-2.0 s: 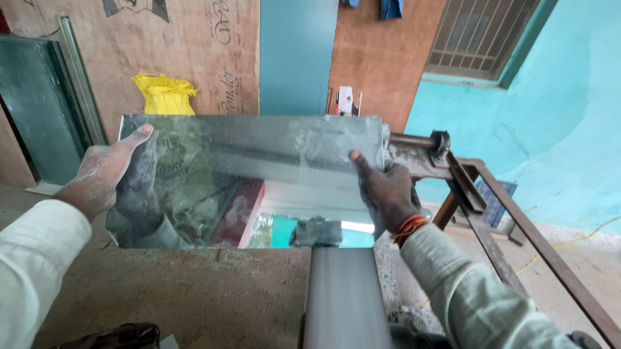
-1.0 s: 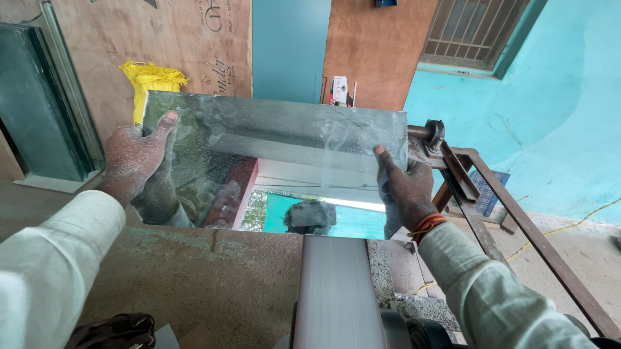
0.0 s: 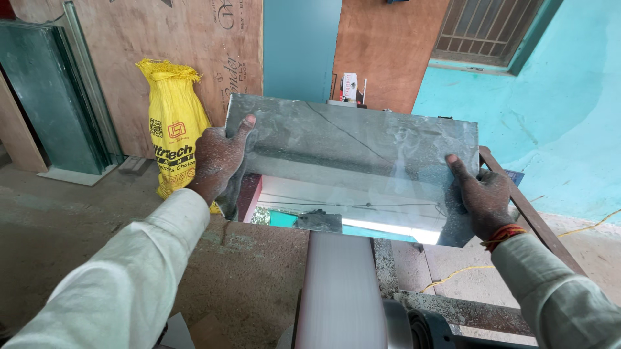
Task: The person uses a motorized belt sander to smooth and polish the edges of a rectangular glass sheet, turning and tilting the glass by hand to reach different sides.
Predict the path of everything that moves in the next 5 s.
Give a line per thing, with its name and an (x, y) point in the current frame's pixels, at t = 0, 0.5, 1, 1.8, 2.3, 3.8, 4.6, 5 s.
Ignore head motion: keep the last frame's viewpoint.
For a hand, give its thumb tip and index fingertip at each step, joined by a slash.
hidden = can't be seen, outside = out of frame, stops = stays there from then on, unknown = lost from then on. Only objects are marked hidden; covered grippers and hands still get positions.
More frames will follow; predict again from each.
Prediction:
rectangular glass sheet with clipped corners: (349, 168) (392, 175) (425, 183) (444, 186) (447, 182) (292, 159) (258, 157) (293, 163)
left hand: (254, 120)/(238, 147) (295, 124)/(273, 150) (323, 130)/(295, 142) (338, 131)/(308, 139) (337, 126)/(310, 139) (190, 112)/(173, 136) (159, 110)/(141, 134) (203, 116)/(177, 136)
right hand: (450, 161)/(459, 179) (492, 169)/(502, 190) (525, 177)/(539, 201) (546, 174)/(543, 203) (549, 169)/(552, 185) (402, 143)/(403, 157) (368, 143)/(368, 159) (399, 154)/(404, 172)

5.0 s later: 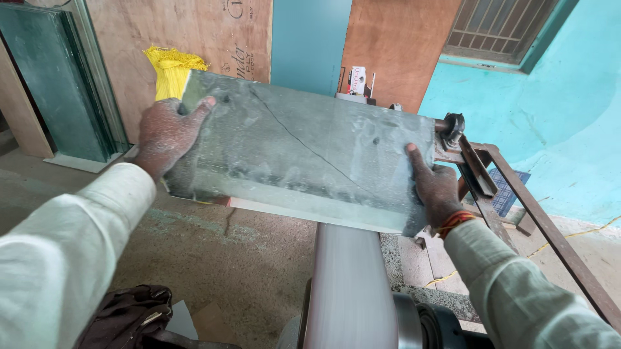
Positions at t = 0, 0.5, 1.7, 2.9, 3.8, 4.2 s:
rectangular glass sheet with clipped corners: (303, 155) (386, 166) (460, 177) (283, 144) (272, 140) (354, 147)
left hand: (213, 105)/(186, 124) (296, 116)/(269, 127) (354, 122)/(324, 133) (168, 94)/(150, 122) (152, 97)/(140, 125) (233, 97)/(217, 120)
right hand: (411, 148)/(415, 167) (491, 163)/(498, 189) (582, 174)/(582, 193) (403, 137)/(405, 161) (397, 133)/(404, 166) (486, 153)/(481, 160)

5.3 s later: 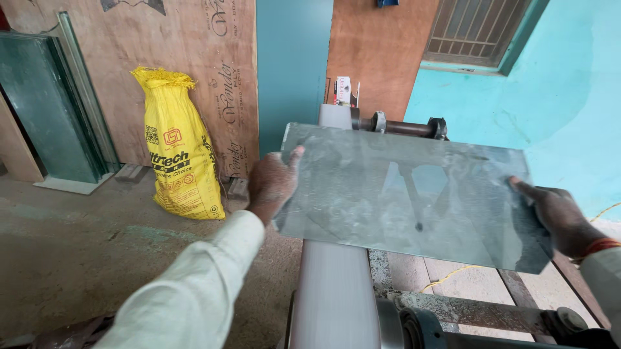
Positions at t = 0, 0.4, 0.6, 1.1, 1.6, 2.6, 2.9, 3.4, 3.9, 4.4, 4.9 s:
rectangular glass sheet with clipped corners: (409, 194) (310, 185) (250, 180) (276, 202) (373, 132) (394, 131) (397, 144) (381, 125) (371, 135) (377, 120) (393, 110)
left hand: (304, 147)/(282, 162) (207, 143)/(186, 164) (143, 139)/(129, 168) (140, 194)/(149, 222) (250, 169)/(274, 190) (278, 146)/(273, 175) (287, 149)/(284, 171) (282, 166)/(288, 180) (284, 170)/(282, 185) (283, 170)/(288, 181) (284, 171)/(291, 200)
right hand: (518, 179)/(519, 204) (418, 167)/(419, 186) (369, 161)/(372, 182) (402, 144)/(382, 156) (433, 132)/(418, 143) (435, 140)/(419, 148) (437, 145)/(423, 159) (413, 123)/(433, 155) (401, 127)/(416, 150) (408, 120)/(417, 136) (423, 114)/(442, 150)

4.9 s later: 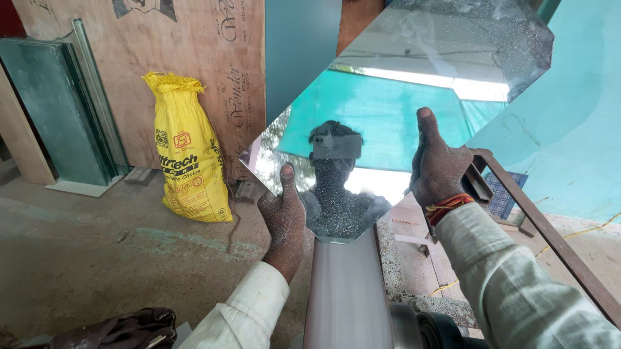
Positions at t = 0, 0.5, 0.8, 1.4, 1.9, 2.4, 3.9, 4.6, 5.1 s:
rectangular glass sheet with clipped corners: (398, 107) (412, 97) (417, 92) (371, 136) (378, 131) (402, 101) (338, 123) stops
left hand: (289, 167)/(295, 196) (291, 165)/(297, 199) (292, 165)/(300, 196) (285, 173)/(293, 190) (289, 168)/(297, 193) (304, 140)/(250, 88) (297, 133)/(277, 153) (294, 133)/(271, 143) (293, 134)/(267, 144)
right hand: (428, 110)/(447, 147) (439, 108)/(451, 138) (441, 108)/(461, 133) (405, 125)/(412, 142) (415, 124)/(419, 146) (433, 83)/(440, 119) (385, 128)/(387, 155) stops

